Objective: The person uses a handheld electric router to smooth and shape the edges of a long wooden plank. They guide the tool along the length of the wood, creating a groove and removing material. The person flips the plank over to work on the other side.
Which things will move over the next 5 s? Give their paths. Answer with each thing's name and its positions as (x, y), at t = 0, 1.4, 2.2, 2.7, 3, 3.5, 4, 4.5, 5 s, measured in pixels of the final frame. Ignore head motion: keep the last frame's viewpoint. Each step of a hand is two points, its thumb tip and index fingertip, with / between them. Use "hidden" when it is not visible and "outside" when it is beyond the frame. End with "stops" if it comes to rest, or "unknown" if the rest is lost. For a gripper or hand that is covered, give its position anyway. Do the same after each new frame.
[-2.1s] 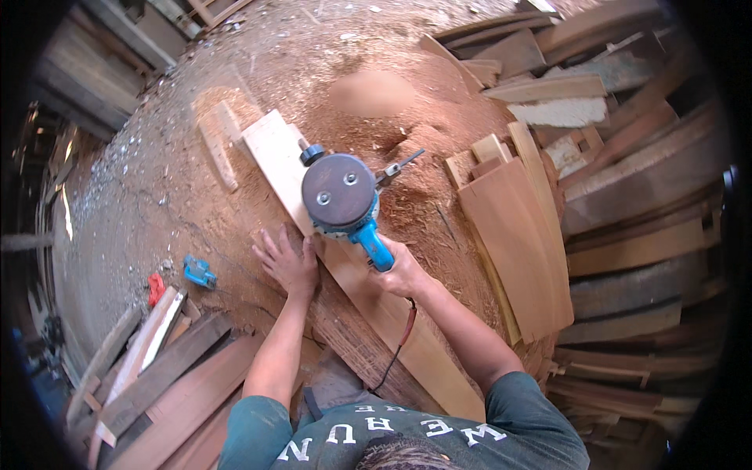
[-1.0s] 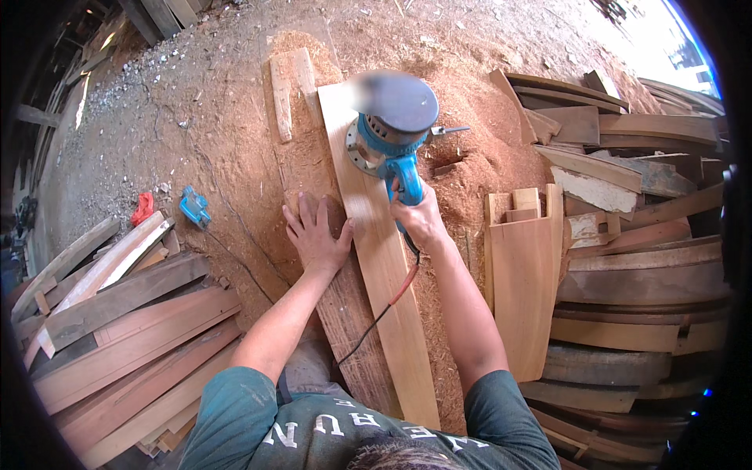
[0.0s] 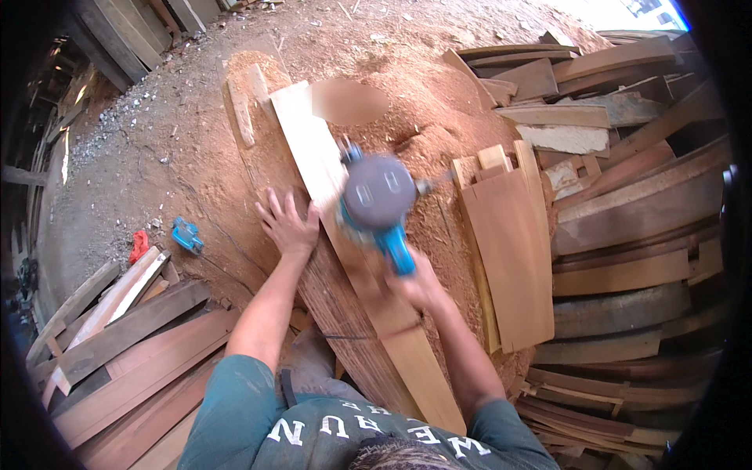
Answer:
blue and gray electric router: (377, 202) (410, 290) (352, 149) (452, 377) (448, 378) (430, 335) (423, 285) (407, 255) (359, 156)
left hand: (316, 204)/(287, 189) (313, 198)/(285, 184) (320, 196)/(292, 180) (356, 281)/(328, 254) (367, 299)/(340, 275) (370, 307)/(344, 282) stops
right hand: (387, 275)/(389, 260) (421, 354)/(422, 339) (368, 221)/(369, 205) (453, 422)/(456, 412) (453, 421)/(455, 412) (438, 389)/(438, 377) (423, 348)/(426, 337) (412, 324)/(413, 311) (370, 227)/(369, 213)

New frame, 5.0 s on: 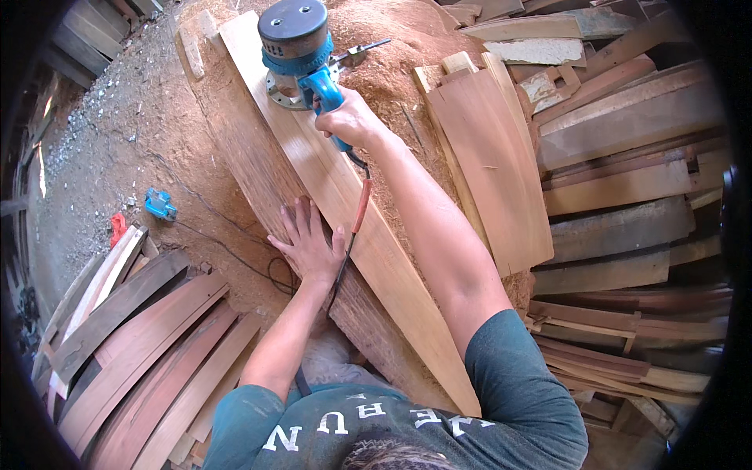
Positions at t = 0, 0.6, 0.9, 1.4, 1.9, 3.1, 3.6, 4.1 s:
blue and gray electric router: (298, 54) (439, 310) (428, 293) (408, 248) (390, 212) (299, 56) (432, 306) (441, 326)
right hand: (319, 125)/(317, 113) (452, 361)/(452, 347) (447, 348)/(443, 330) (426, 313)/(426, 300) (411, 283)/(408, 266) (312, 124)/(311, 110) (452, 360)/(451, 345) (460, 373)/(458, 360)

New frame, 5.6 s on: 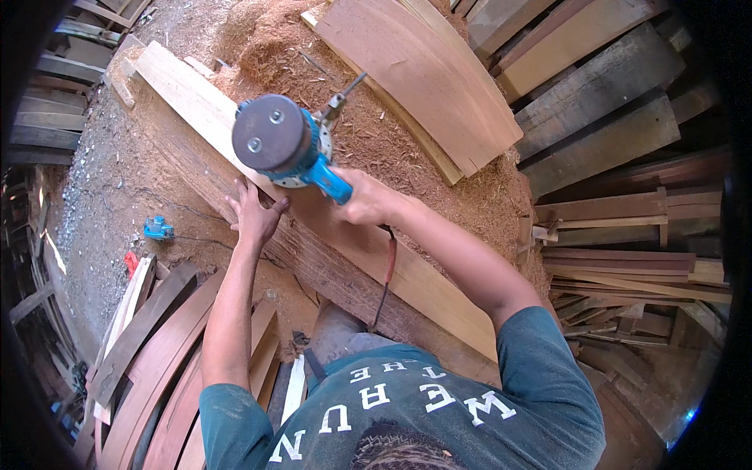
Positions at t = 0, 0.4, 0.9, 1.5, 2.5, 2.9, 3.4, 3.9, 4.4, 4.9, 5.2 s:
blue and gray electric router: (284, 145) (229, 104) (457, 303) (414, 264) (380, 226) (293, 146) (378, 214) (484, 310) (461, 290) (448, 275) (437, 266)
left hand: (287, 202)/(250, 173) (286, 199)/(249, 171) (277, 194)/(246, 170) (278, 195)/(250, 171) (280, 196)/(251, 173) (281, 192)/(252, 168) (282, 188)/(244, 171) (382, 267)/(335, 250) (384, 265)/(344, 252) stops
right hand: (337, 211)/(324, 190) (281, 164)/(267, 142) (484, 342)/(480, 328) (454, 314)/(452, 298) (426, 284)/(417, 267) (346, 216)/(333, 194) (423, 282)/(417, 263) (508, 349)/(504, 335) (485, 330)/(481, 316) (473, 317)/(472, 306) (466, 312)/(466, 302)

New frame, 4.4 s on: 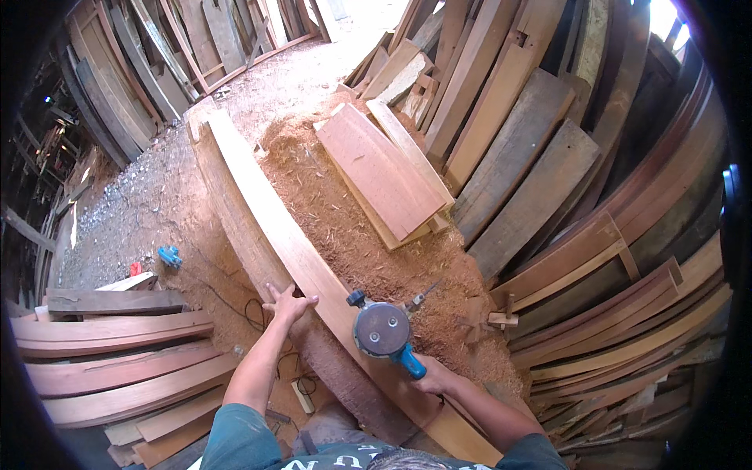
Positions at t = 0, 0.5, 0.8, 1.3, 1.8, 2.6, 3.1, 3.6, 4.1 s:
blue and gray electric router: (383, 333) (368, 311) (356, 296) (344, 283) (341, 279) (321, 253) (399, 349) (345, 277) (345, 276)
right hand: (408, 382)/(405, 367) (392, 361)/(392, 351) (382, 349)/(383, 339) (372, 340)/(366, 325) (372, 335)/(365, 318) (351, 313)/(342, 296) (422, 396)/(421, 384) (369, 339)/(371, 326) (367, 335)/(368, 323)

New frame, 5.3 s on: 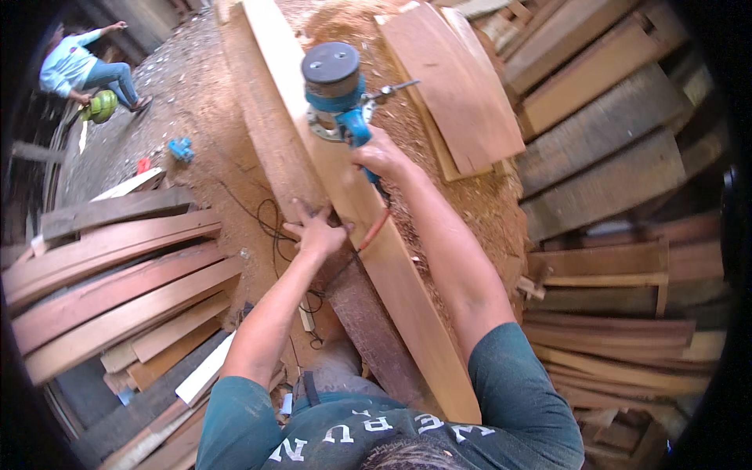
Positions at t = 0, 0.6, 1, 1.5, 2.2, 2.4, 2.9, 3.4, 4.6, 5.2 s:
blue and gray electric router: (336, 92) (446, 335) (432, 292) (375, 170) (417, 271) (455, 370) (452, 350) (443, 319) (464, 360) (467, 380)
left hand: (351, 228)/(329, 201) (347, 223)/(320, 204) (347, 224)/(319, 205) (348, 226)/(324, 204) (342, 219)/(317, 200) (336, 213)/(314, 194) (337, 212)/(320, 194) unknown
right hand: (353, 162)/(354, 147) (455, 388)/(451, 372) (440, 354)/(439, 340) (389, 248)/(391, 232) (436, 346)/(431, 323) (467, 419)/(468, 406) (461, 399)/(464, 389) (452, 377)/(452, 364) (470, 413)/(470, 398) (473, 423)/(473, 412)

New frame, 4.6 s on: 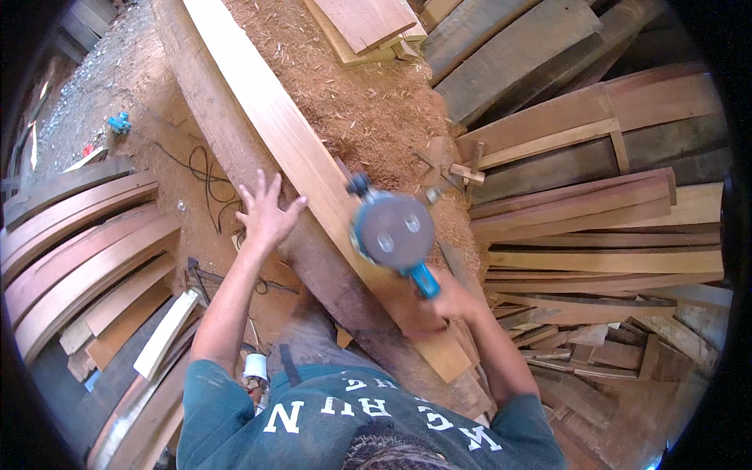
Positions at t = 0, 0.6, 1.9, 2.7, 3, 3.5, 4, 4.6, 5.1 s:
blue and gray electric router: (394, 231) (408, 265) (327, 138) (409, 256) (457, 335) (445, 313) (423, 275) (395, 231) (355, 161)
left hand: (304, 197)/(275, 172) (308, 207)/(287, 177) (317, 213)/(293, 179) (373, 321)/(354, 282) (393, 325)/(366, 285) stops
right hand: (420, 304)/(415, 284) (433, 325)/(429, 310) (355, 214)/(353, 198) (435, 323)/(434, 309) (474, 382)/(472, 367) (460, 361)/(461, 351) (441, 331)/(441, 320) (418, 298)/(412, 281) (376, 233)/(370, 212)

